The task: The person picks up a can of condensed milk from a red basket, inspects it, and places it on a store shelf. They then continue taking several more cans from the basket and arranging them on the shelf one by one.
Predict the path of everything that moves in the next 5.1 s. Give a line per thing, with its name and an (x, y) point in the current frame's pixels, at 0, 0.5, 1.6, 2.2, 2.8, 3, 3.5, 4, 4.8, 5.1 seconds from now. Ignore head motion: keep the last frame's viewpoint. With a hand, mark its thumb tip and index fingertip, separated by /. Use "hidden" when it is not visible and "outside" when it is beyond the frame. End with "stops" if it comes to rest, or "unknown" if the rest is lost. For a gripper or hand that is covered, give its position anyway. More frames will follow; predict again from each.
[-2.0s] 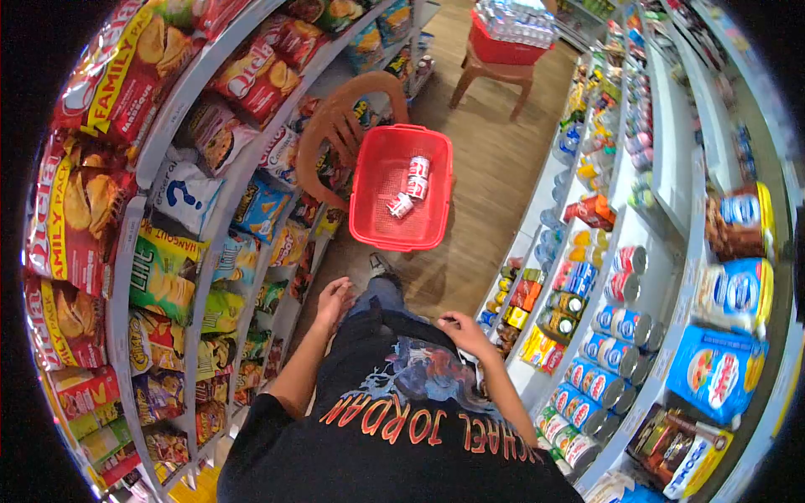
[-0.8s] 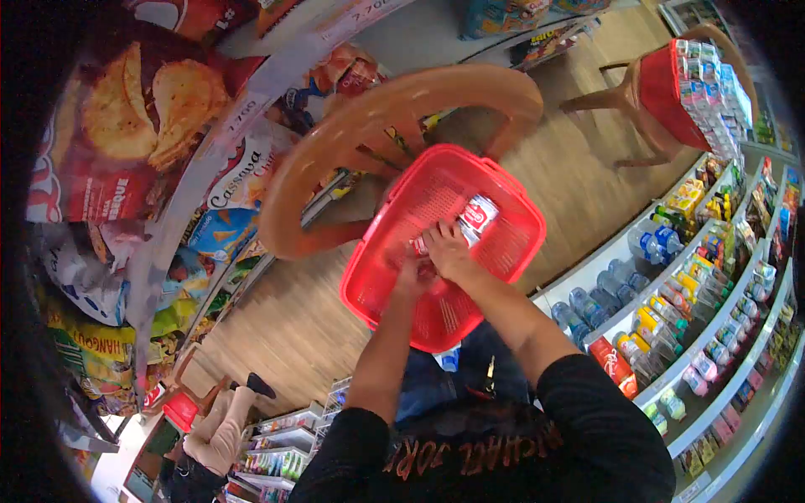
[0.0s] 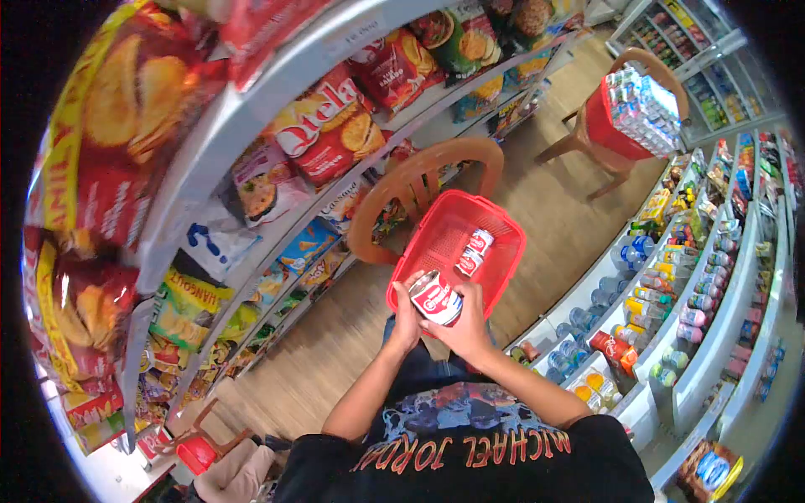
red and white Carnation milk can: (435, 298) (398, 344) outside (588, 484) (616, 472) (616, 474) (615, 473) (618, 468) (608, 458) (605, 455)
left hand: (391, 278)/(424, 270) (360, 288)/(417, 301) outside/(466, 495) (572, 484)/(607, 478) (601, 466)/(630, 469) (599, 458)/(627, 467) (608, 458)/(626, 461) (611, 446)/(626, 460) (603, 451)/(623, 461) (603, 451)/(625, 459)
right hand: (428, 319)/(455, 285) (378, 376)/(421, 356) outside (583, 490)/(609, 497) (617, 473)/(633, 481) (618, 475)/(634, 482) (616, 473)/(633, 480) (618, 470)/(623, 479) (608, 461)/(623, 471) (603, 457)/(622, 467)

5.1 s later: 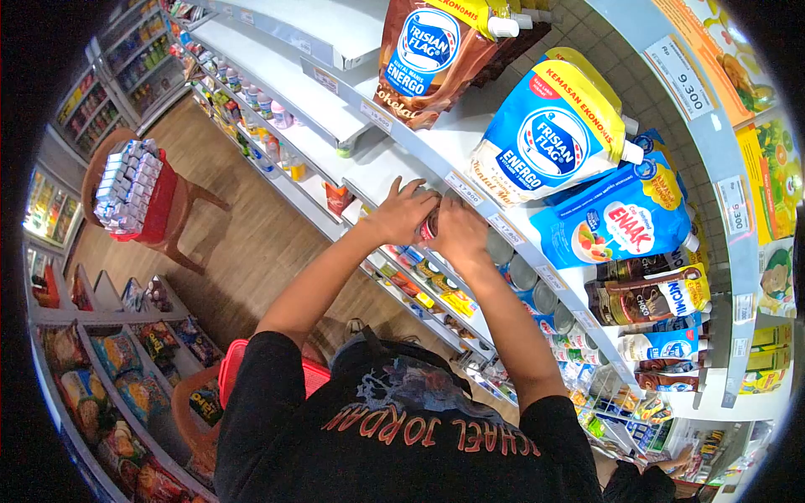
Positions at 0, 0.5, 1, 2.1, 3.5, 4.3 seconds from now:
left hand: (420, 238)/(436, 197) (417, 233)/(438, 197) (425, 209)/(431, 186) (353, 389)/(341, 378) (366, 463)/(362, 463) (281, 385)/(288, 376)
right hand: (425, 241)/(449, 196) (433, 238)/(449, 199) (444, 234)/(446, 216) (463, 365)/(461, 364) (334, 409)/(326, 406) (269, 376)/(267, 372)

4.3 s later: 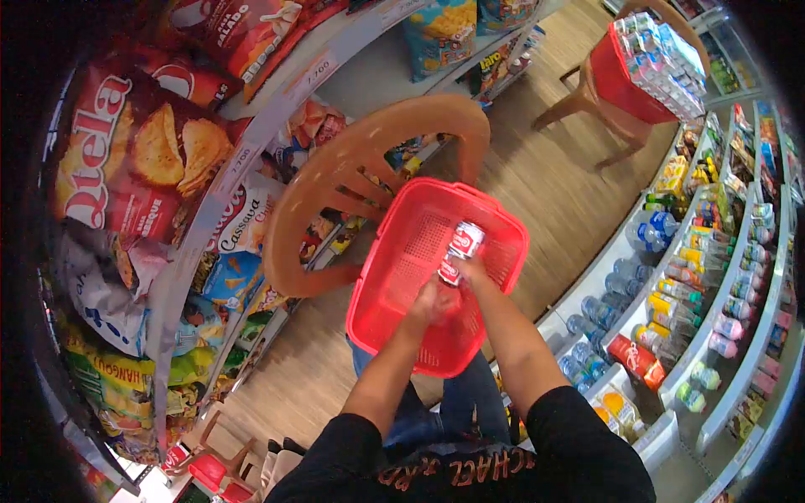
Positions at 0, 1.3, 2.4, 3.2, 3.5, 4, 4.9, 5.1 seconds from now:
red and white Carnation milk can: (452, 269) (401, 491) outside outside outside stops
left hand: (433, 268)/(440, 272) outside/(422, 466) outside outside outside outside (299, 402)/(297, 397) (306, 402)/(304, 395)
right hand: (447, 251)/(450, 245) outside/(432, 502) outside outside outside outside (429, 496)/(438, 483) (419, 476)/(427, 464)

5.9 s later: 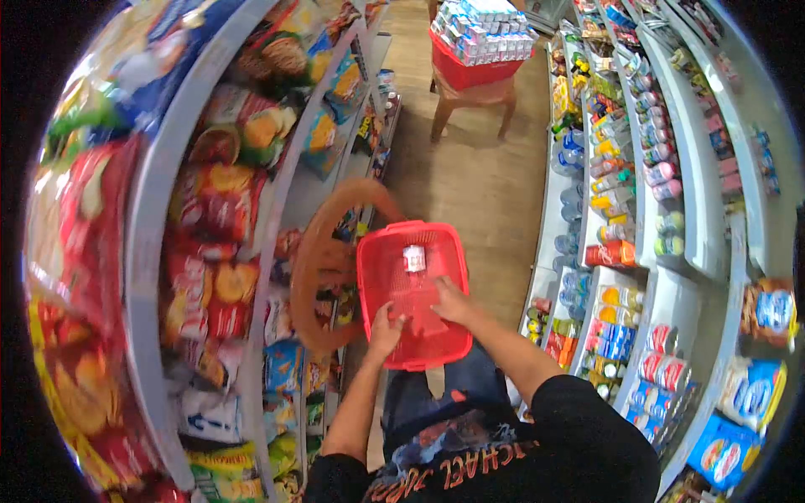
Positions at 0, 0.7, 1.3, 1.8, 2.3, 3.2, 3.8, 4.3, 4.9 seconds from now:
red and white Carnation milk can: (414, 259) (412, 261) (422, 344) (415, 396) (566, 430) (677, 359) (694, 341) (682, 344) (677, 344)
left hand: (402, 314)/(391, 301) (410, 270)/(405, 248) (414, 338)/(411, 319) (377, 380)/(421, 378) (567, 433)/(564, 417) (686, 376)/(690, 353) (683, 352)/(701, 330) (676, 356)/(696, 336) (669, 355)/(684, 344)
right hand: (432, 304)/(433, 277) (419, 264)/(414, 242) (422, 344)/(412, 319) (415, 445)/(435, 382) (565, 467)/(584, 426) (664, 374)/(681, 372) (699, 357)/(711, 354) (692, 352)/(695, 346) (689, 347)/(690, 339)

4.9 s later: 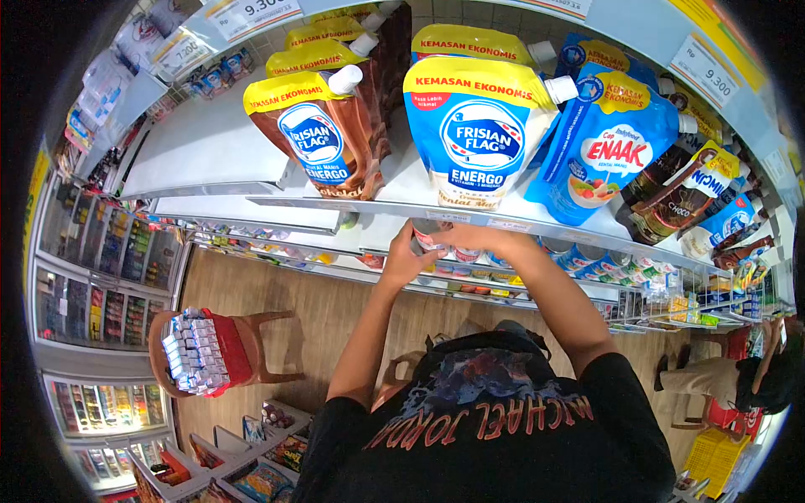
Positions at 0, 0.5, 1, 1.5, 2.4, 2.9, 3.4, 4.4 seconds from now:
left hand: (443, 248)/(430, 220) (438, 250)/(429, 217) (442, 251)/(430, 218) (442, 251)/(430, 219) (476, 243)/(468, 210) (475, 272)/(456, 251) (478, 261)/(450, 249) (448, 256)/(414, 230)
right hand: (423, 240)/(420, 218) (422, 238)/(425, 233) (468, 246)/(478, 224) (467, 246)/(473, 209) (457, 274)/(484, 247) (506, 313)/(514, 280) (483, 241)/(471, 211) (437, 240)/(418, 201)

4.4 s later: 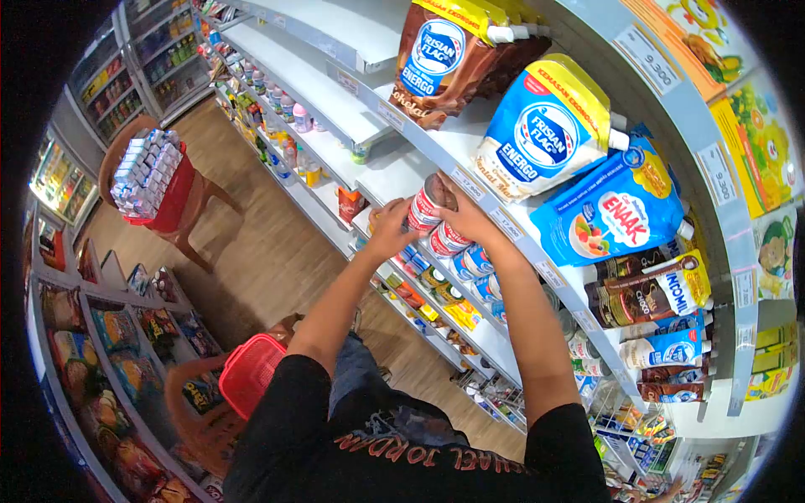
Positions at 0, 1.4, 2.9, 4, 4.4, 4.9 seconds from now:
left hand: (426, 235)/(416, 195) (494, 271)/(509, 254) (518, 290)/(539, 279) (517, 289)/(535, 279) (519, 292)/(539, 279) (484, 317)/(488, 304)
right hand: (433, 211)/(441, 173) (446, 283)/(485, 275) (459, 307)/(506, 306) (461, 299)/(507, 304) (461, 303)/(507, 304) (484, 324)/(514, 315)

